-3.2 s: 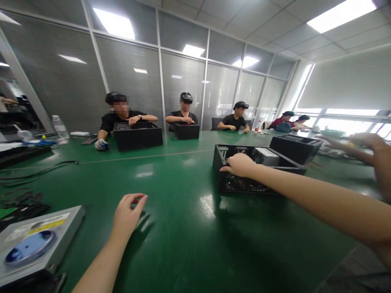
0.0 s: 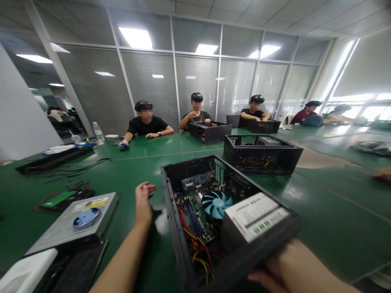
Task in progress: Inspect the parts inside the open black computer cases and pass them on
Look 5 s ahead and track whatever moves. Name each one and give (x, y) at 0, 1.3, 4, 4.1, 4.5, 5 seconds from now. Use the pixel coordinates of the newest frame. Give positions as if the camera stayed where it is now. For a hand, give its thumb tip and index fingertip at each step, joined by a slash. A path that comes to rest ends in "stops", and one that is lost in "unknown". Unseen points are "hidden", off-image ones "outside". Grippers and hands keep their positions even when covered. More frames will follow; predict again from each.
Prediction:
black computer case with teal fan: (223, 220) (179, 135) stops
black computer case with red card: (263, 154) (256, 165) (173, 177) (170, 165) (156, 139) (156, 139)
black computer case with red card and dark fan: (263, 125) (263, 125) (263, 125) (263, 125) (263, 125) (256, 152)
left hand: (146, 187)/(150, 186) (167, 189)/(166, 187) (125, 192)/(133, 189) (127, 191)/(135, 189) (145, 186)/(150, 188) (158, 186)/(161, 189)
right hand: (241, 260)/(240, 250) (252, 159)/(260, 155) (190, 191)/(202, 195) (181, 181)/(190, 180) (199, 162)/(202, 153) (266, 150)/(271, 146)

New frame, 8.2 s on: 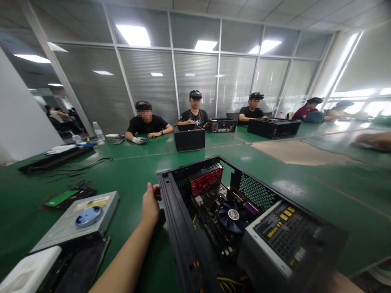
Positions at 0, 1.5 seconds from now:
black computer case with red card and dark fan: (244, 228) (159, 147)
left hand: (150, 183)/(164, 189) (160, 189)/(158, 186)

